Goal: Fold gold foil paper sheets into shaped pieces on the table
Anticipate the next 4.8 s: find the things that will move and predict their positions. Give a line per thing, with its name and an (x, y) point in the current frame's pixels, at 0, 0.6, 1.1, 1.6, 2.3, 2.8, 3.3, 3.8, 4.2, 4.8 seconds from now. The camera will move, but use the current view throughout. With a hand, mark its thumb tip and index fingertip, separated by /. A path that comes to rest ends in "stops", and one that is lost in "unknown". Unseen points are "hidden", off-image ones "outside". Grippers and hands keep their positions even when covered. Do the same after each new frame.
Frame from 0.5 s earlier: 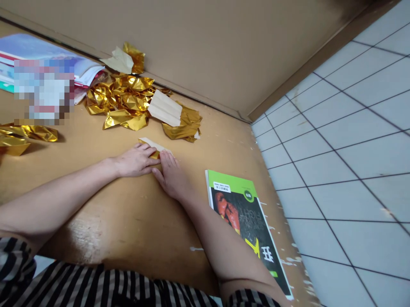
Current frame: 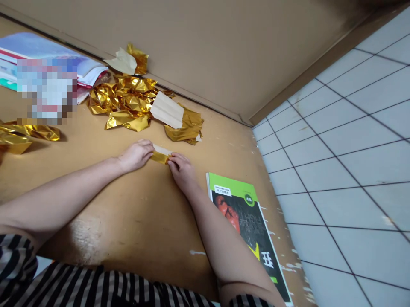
left hand: (152, 153)/(156, 155) (154, 156)/(153, 156) (153, 155)/(154, 154) (153, 152)/(154, 154) (153, 147)/(155, 150) (153, 153)/(159, 153) (167, 173)/(168, 161) (166, 173)/(168, 161) (166, 173)/(168, 162) (157, 157)/(164, 156)
right hand: (168, 160)/(163, 160) (166, 160)/(163, 155) (166, 159)/(164, 154) (166, 159)/(164, 154) (166, 158)/(164, 153) (170, 156)/(166, 153) (170, 155)/(166, 152) (176, 154)/(174, 149) (175, 155)/(174, 150) (164, 160)/(161, 149)

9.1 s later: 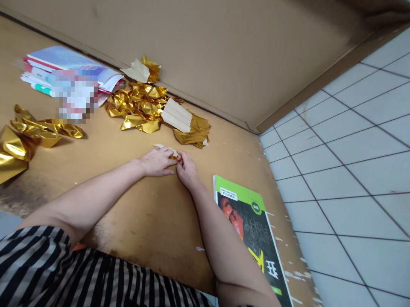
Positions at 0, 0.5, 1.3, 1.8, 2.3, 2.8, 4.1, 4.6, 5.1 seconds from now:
left hand: (172, 172)/(177, 162) (172, 172)/(176, 164) (172, 172)/(175, 164) (172, 170)/(176, 165) (161, 154)/(168, 154) (160, 149)/(163, 151) (161, 150)/(167, 151) (158, 148)/(163, 144) (158, 148)/(161, 146)

